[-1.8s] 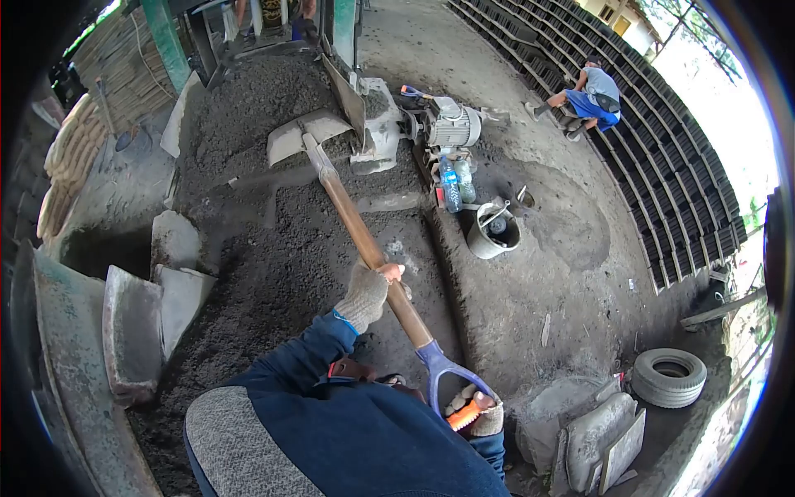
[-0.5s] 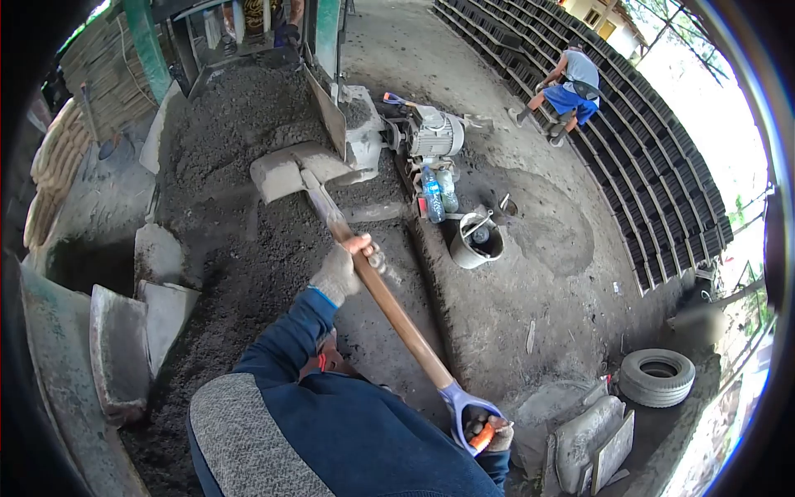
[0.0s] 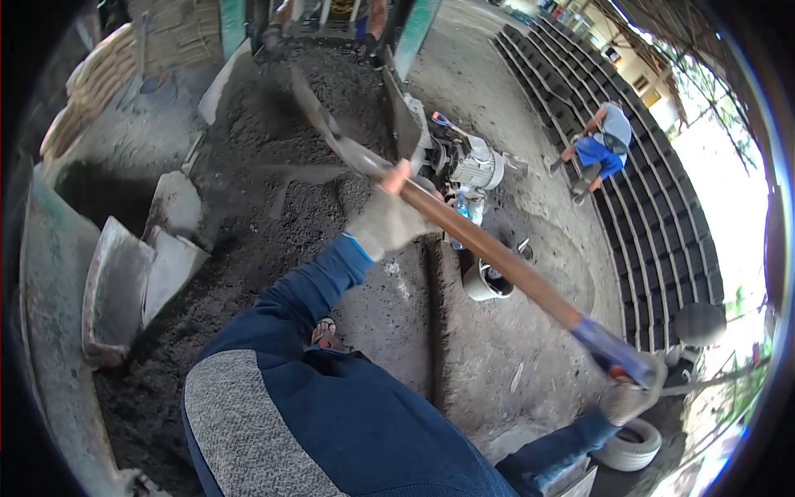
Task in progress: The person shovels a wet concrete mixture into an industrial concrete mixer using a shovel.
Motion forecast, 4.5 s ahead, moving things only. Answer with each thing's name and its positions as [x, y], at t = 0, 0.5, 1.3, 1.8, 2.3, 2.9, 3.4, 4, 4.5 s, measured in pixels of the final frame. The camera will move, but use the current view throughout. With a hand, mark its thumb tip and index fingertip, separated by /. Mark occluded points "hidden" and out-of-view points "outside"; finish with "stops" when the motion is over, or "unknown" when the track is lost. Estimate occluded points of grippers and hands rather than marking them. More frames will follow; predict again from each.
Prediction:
shovel with wooden shaft and purple handle: [435, 211] [342, 82] [323, 242] [375, 389] [391, 447] [358, 491] [322, 489] [298, 404] [221, 378]
left hand: [400, 163]/[424, 185] [291, 108]/[334, 104] [338, 226]/[341, 231] [320, 408]/[328, 414] [388, 458]/[393, 453] outside outside outside/[376, 490] outside
right hand: [639, 367]/[644, 361] [642, 12]/[654, 13] [476, 312]/[476, 309] [446, 307]/[437, 297] [356, 413]/[358, 417] [323, 474]/[327, 475] [300, 482]/[305, 484] [272, 387]/[268, 380] [190, 261]/[187, 270]

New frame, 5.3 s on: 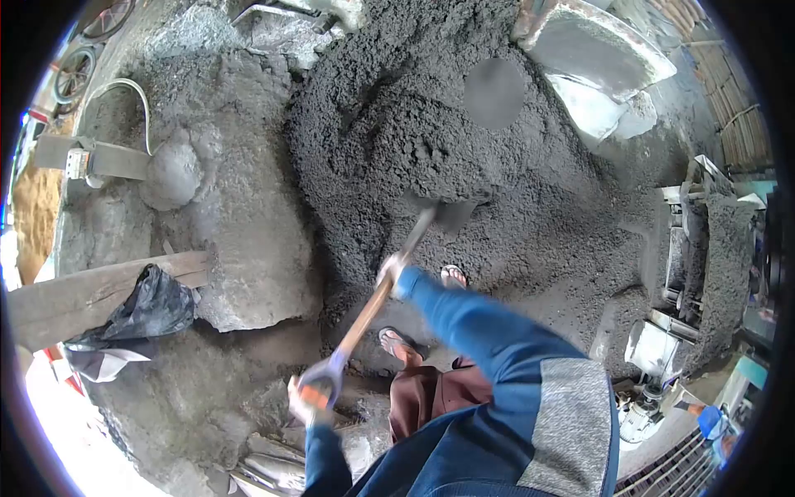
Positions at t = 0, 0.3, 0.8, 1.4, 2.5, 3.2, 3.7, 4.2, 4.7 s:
shovel with wooden shaft and purple handle: [385, 288] [421, 296] [599, 276] [704, 351] [385, 416] [387, 365] [592, 306] [703, 361] [467, 413]
left hand: [289, 394]/[302, 393] [325, 387]/[341, 396] [393, 320]/[408, 332] [566, 407]/[572, 395] outside/[390, 496] [344, 460]/[353, 463] [370, 364]/[378, 378] [592, 420]/[605, 405] [388, 440]/[379, 435]
right hand: [385, 265]/[382, 275] [428, 267]/[426, 268] [614, 241]/[615, 245] [721, 318]/[717, 323] [372, 386]/[373, 386] [387, 337]/[388, 339] [610, 264]/[615, 265] [728, 314]/[723, 319] [520, 372]/[515, 381]

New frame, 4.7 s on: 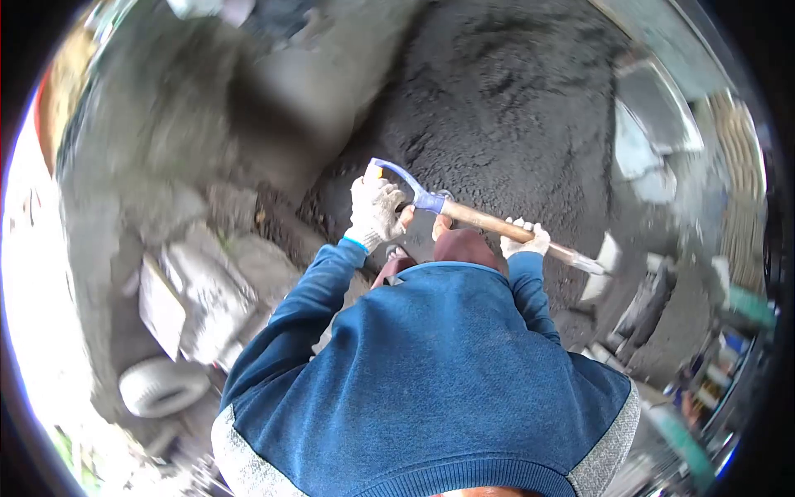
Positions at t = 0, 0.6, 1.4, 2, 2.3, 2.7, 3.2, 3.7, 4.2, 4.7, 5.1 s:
shovel with wooden shaft and purple handle: [494, 225] [419, 212] [414, 218] [414, 224] [392, 250] [432, 267] [463, 297] [423, 281] [388, 263] [413, 253] [435, 285]
left hand: [409, 213]/[403, 204] [323, 268]/[321, 266] [338, 371]/[343, 370] [295, 330]/[303, 328] [335, 281]/[353, 282] [410, 236]/[412, 240] [461, 285]/[462, 289] [417, 270]/[419, 272] [383, 248]/[384, 255] [423, 246]/[424, 249] [430, 267]/[434, 273]
right hand: [540, 225]/[534, 230] [464, 185]/[461, 188] [429, 207]/[423, 209] [409, 208]/[407, 213] [371, 233]/[369, 239] [545, 296]/[526, 275] [540, 338]/[541, 332] [481, 322]/[484, 318] [438, 307]/[441, 303] [496, 290]/[497, 288] [536, 322]/[538, 326]

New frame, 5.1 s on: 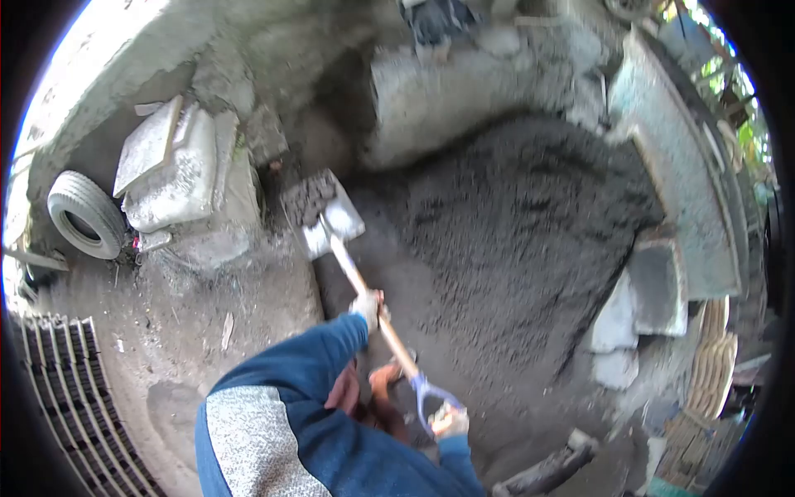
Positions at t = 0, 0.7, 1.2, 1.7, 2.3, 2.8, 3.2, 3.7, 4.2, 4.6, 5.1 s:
shovel with wooden shaft and purple handle: [373, 308] [171, 122] [313, 276] [340, 322] [383, 320] [439, 280] [457, 269] [505, 284] [506, 238] [483, 237] [503, 297]
left hand: [379, 291]/[378, 299] [181, 89]/[184, 103] [282, 244]/[284, 249] [309, 298]/[313, 299] [366, 292]/[369, 294] [439, 244]/[435, 250] [464, 236]/[460, 240] [530, 268]/[521, 273] [519, 232]/[516, 231] [497, 225]/[492, 223] [524, 309]/[521, 306]
right hand: [445, 408]/[444, 413] [307, 235]/[296, 238] [483, 321]/[487, 319] [493, 341]/[491, 341] [516, 377]/[517, 378] [503, 405]/[500, 406] [466, 409]/[463, 410] [447, 428]/[447, 428] [469, 360]/[463, 364] [448, 357]/[449, 359] [356, 341]/[354, 342]

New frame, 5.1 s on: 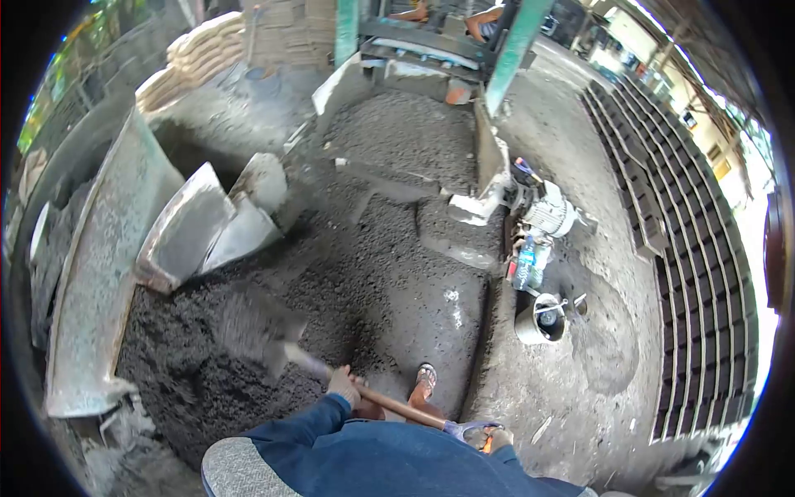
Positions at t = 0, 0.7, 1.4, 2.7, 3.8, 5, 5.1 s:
shovel with wooden shaft and purple handle: [360, 390] [460, 202] [439, 323] [464, 240] [441, 207] [453, 201] [454, 173]
left hand: [345, 364]/[348, 371] [470, 189]/[463, 192] [470, 307]/[463, 315] [493, 198]/[488, 208] [459, 175]/[452, 177] [459, 181]/[454, 182] [458, 152]/[454, 154]
right hand: [487, 426]/[488, 426] [462, 334]/[464, 328] [503, 429]/[503, 429] [542, 427]/[535, 427] [484, 366]/[480, 367] [460, 357]/[457, 356] [467, 304]/[464, 307]

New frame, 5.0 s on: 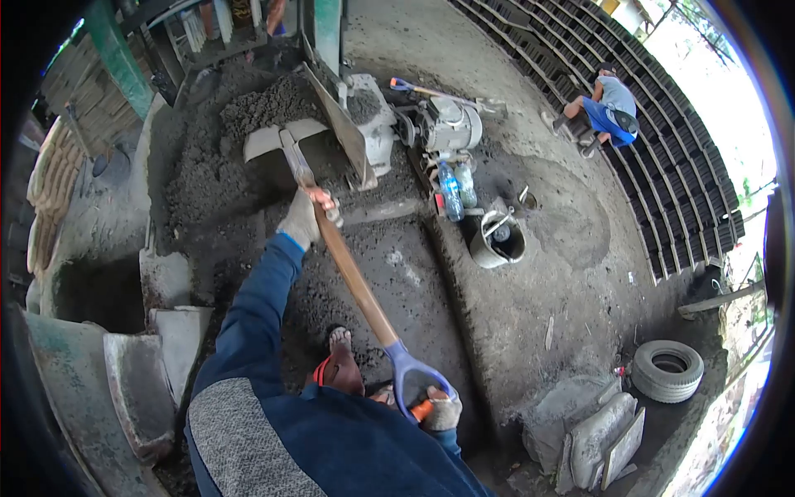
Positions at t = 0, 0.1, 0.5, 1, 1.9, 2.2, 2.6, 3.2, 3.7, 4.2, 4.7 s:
shovel with wooden shaft and purple handle: [329, 231] [310, 200] [355, 185] [231, 241] [334, 234] [320, 224] [358, 279] [404, 427] [410, 452] outside outside
left hand: [324, 196]/[319, 200] [304, 157]/[301, 163] [316, 133]/[337, 152] [236, 212]/[324, 175] [342, 222]/[339, 229] [321, 197]/[315, 206] [366, 259]/[366, 268] [365, 424]/[372, 429] outside outside outside
right hand: [433, 391]/[429, 389] [409, 354]/[408, 352] [618, 330]/[613, 322] unknown

